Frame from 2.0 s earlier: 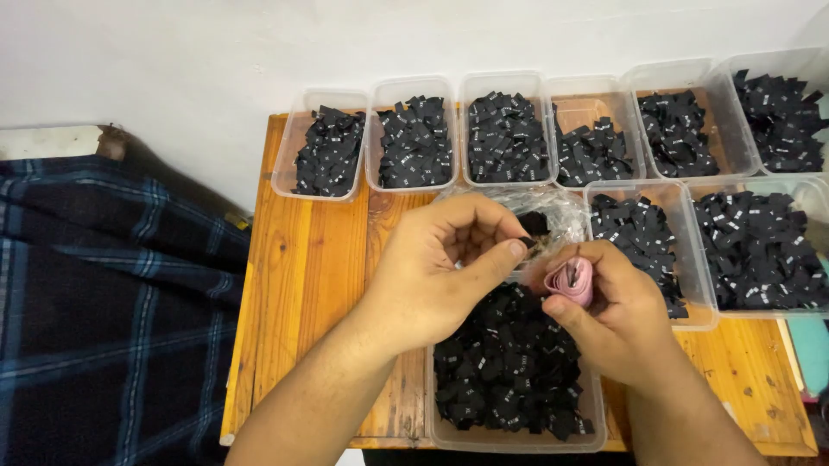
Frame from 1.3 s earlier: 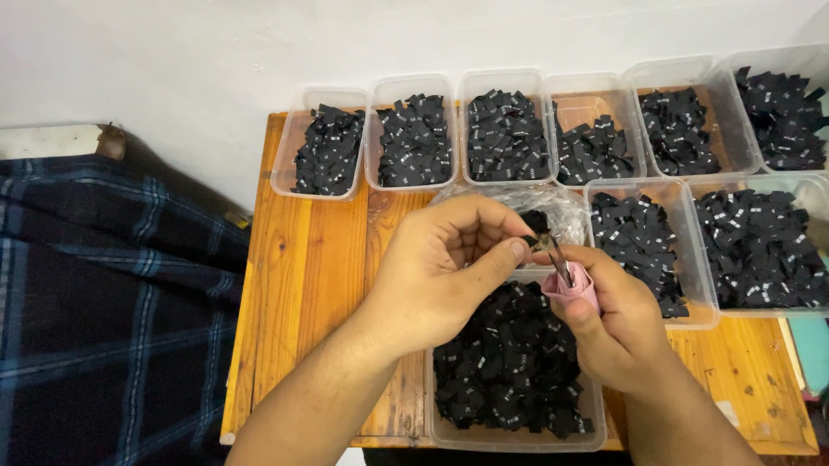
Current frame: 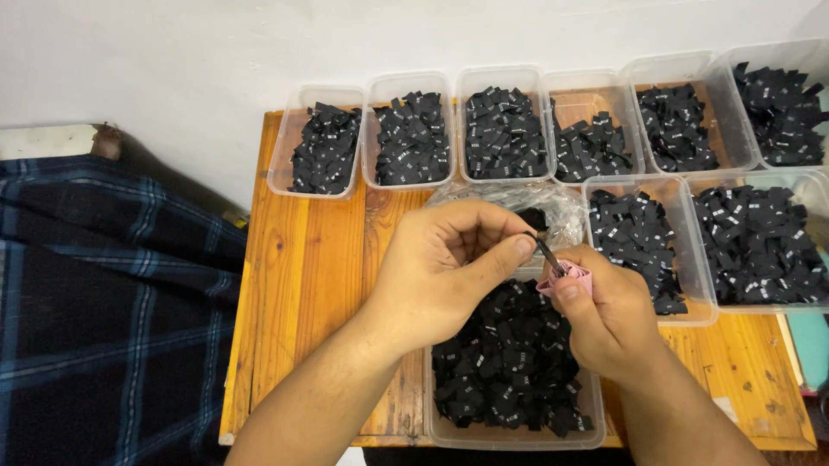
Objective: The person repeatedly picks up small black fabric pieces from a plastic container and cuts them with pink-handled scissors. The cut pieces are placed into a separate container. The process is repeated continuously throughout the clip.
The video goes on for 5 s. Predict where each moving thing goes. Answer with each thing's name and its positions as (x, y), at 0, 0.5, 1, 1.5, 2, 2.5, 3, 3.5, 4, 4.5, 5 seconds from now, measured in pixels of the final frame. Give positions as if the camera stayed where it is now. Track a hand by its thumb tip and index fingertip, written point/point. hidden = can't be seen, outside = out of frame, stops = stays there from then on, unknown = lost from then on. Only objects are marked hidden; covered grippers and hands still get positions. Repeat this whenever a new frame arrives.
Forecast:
pink-handled thread snips: (558, 269) (558, 267) (549, 255) (551, 254) (551, 249) (551, 248) (558, 254) (574, 252) (584, 245) (625, 247) (615, 260)
small black fabric label: (532, 237) (531, 235) (518, 216) (513, 213) (514, 220) (511, 220) (511, 210) (510, 213) (548, 212) (569, 233) (563, 247)
left hand: (530, 242)/(531, 245) (528, 239)/(533, 239) (516, 222)/(520, 221) (510, 217)/(513, 208) (505, 233)/(521, 207) (509, 230)/(516, 204) (499, 230)/(511, 189) (479, 227)/(514, 193) (508, 243)/(543, 195) (529, 262)/(566, 213) (544, 261)/(565, 215)
right hand: (566, 276)/(547, 284) (567, 272)/(546, 287) (557, 256)/(551, 289) (561, 247)/(548, 293) (561, 246)/(538, 282) (562, 249)/(537, 277) (568, 258)/(536, 276) (579, 252)/(542, 266) (582, 246)/(545, 253) (576, 253)/(578, 249) (572, 267)/(576, 270)

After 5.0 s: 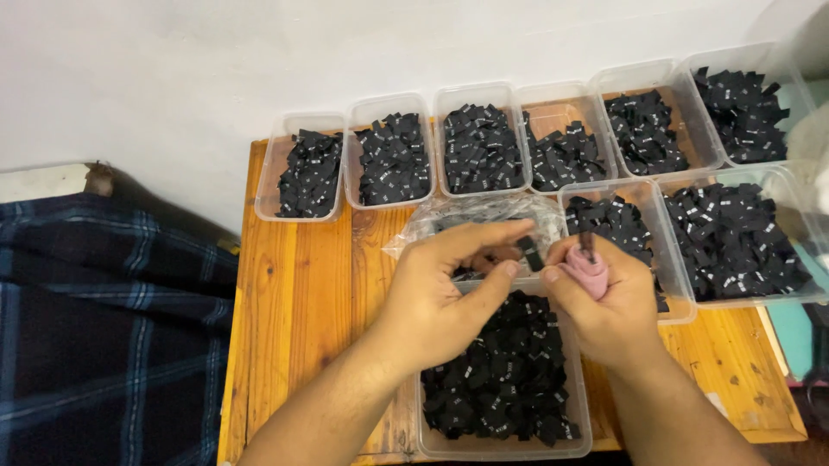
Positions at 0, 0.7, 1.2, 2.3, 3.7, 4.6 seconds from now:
pink-handled thread snips: (587, 261) (564, 318) (572, 312) (611, 269) (546, 282) (502, 260)
small black fabric label: (530, 252) (533, 174) hidden hidden hidden hidden
left hand: (514, 267)/(530, 222) (553, 172)/(561, 151) (544, 183)/(563, 145) (498, 312)/(494, 317) (470, 254)/(472, 234) (460, 242)/(463, 235)
right hand: (548, 270)/(552, 273) (543, 340)/(531, 303) (543, 326)/(536, 305) (570, 276)/(552, 259) (537, 296)/(523, 289) (502, 268)/(504, 270)

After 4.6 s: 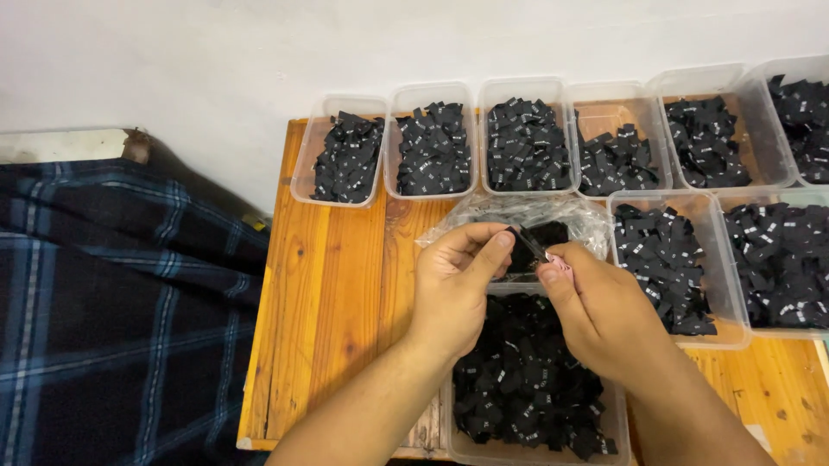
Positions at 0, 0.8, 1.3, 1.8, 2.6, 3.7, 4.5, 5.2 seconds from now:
left hand: (508, 238)/(510, 231) (514, 243)/(516, 239) (514, 244)/(517, 240) (514, 243)/(516, 239) (509, 241)/(512, 233) (530, 260)/(508, 217) (517, 256)/(508, 252) (516, 255)/(508, 243)
right hand: (548, 269)/(546, 271) (548, 270)/(542, 279) (547, 268)/(554, 294) (549, 269)/(546, 284) (556, 263)/(557, 289) (566, 265)/(544, 282) (562, 268)/(553, 294) (552, 275)/(547, 288)

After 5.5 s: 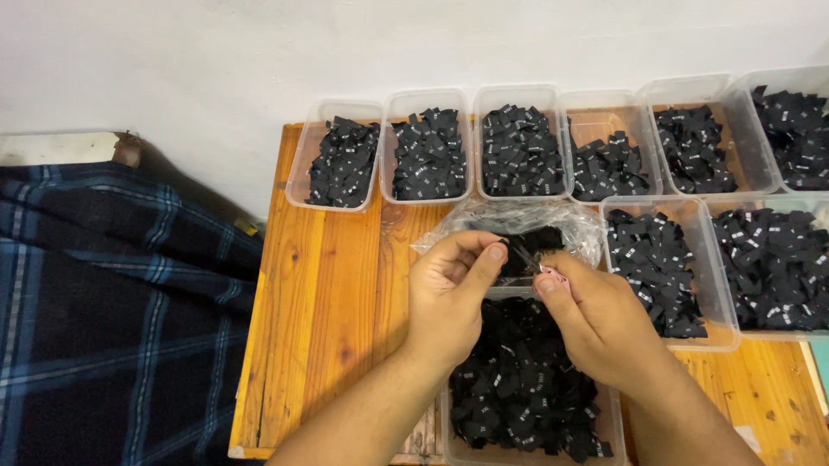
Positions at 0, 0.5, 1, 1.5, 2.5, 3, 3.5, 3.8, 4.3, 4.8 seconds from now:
small black fabric label: (504, 242) (500, 241) (503, 242) (503, 242) (510, 252) (511, 252) (512, 250) (504, 235) (481, 215) (423, 182)
left hand: (499, 249)/(500, 242) (496, 245)/(500, 244) (500, 249)/(502, 245) (499, 247)/(503, 246) (507, 256)/(509, 259) (507, 255)/(510, 259) (508, 255)/(511, 257) (499, 245)/(504, 226) (483, 234)/(477, 218) (428, 185)/(431, 174)

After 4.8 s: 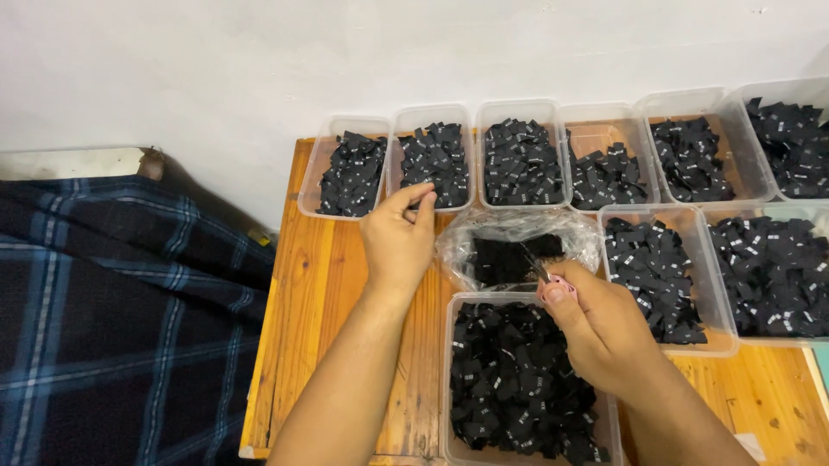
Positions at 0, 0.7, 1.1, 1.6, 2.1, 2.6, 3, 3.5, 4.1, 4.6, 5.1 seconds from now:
small black fabric label: hidden hidden hidden (501, 311) (519, 277) (515, 271) (515, 266) (514, 270) (512, 258) (514, 254) (477, 239)
left hand: (431, 196)/(434, 185) (486, 323)/(492, 312) (482, 321)/(483, 325) (500, 317)/(495, 322) (517, 285)/(513, 278) (513, 283)/(510, 263) (512, 274)/(506, 265) (517, 276)/(499, 276) (493, 265)/(507, 252) (508, 272)/(500, 247) (473, 259)/(472, 249)
right hand: (554, 285)/(546, 308) (553, 281)/(542, 302) (551, 285)/(540, 300) (554, 281)/(540, 300) (553, 283)/(541, 300) (553, 284)/(538, 298) stops

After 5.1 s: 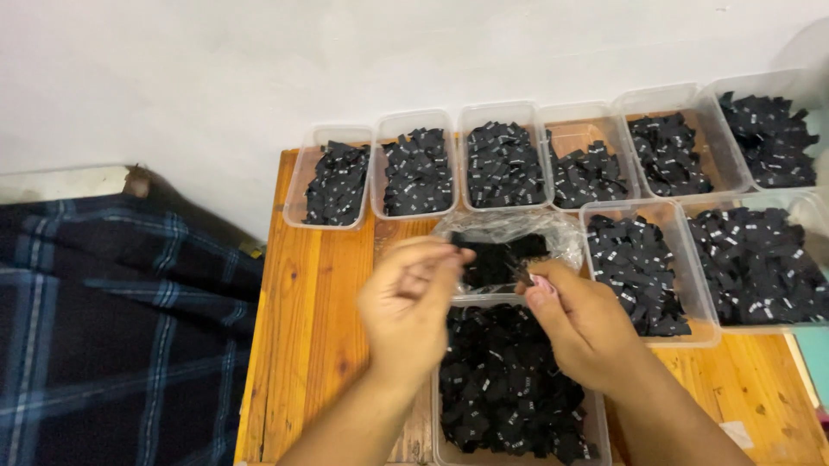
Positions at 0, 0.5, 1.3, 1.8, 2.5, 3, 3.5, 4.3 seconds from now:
pink-handled thread snips: (538, 283) (540, 300) (546, 335) (551, 361) (619, 249) (603, 251) (597, 254) (596, 255)
small black fabric label: (459, 242) (619, 292) (602, 235) hidden hidden hidden hidden hidden
left hand: (456, 262)/(454, 253) (585, 297)/(628, 281) (595, 238)/(606, 230) (609, 249)/(640, 243) (521, 289)/(530, 279) (492, 292)/(509, 292) (526, 324)/(519, 311) (523, 292)/(528, 292)
right hand: (535, 289)/(521, 294) (511, 314)/(515, 302) (544, 344)/(538, 318) (557, 377)/(538, 338) (632, 251)/(587, 257) (610, 253)/(577, 258) (601, 254)/(571, 260) (600, 258)/(569, 264)

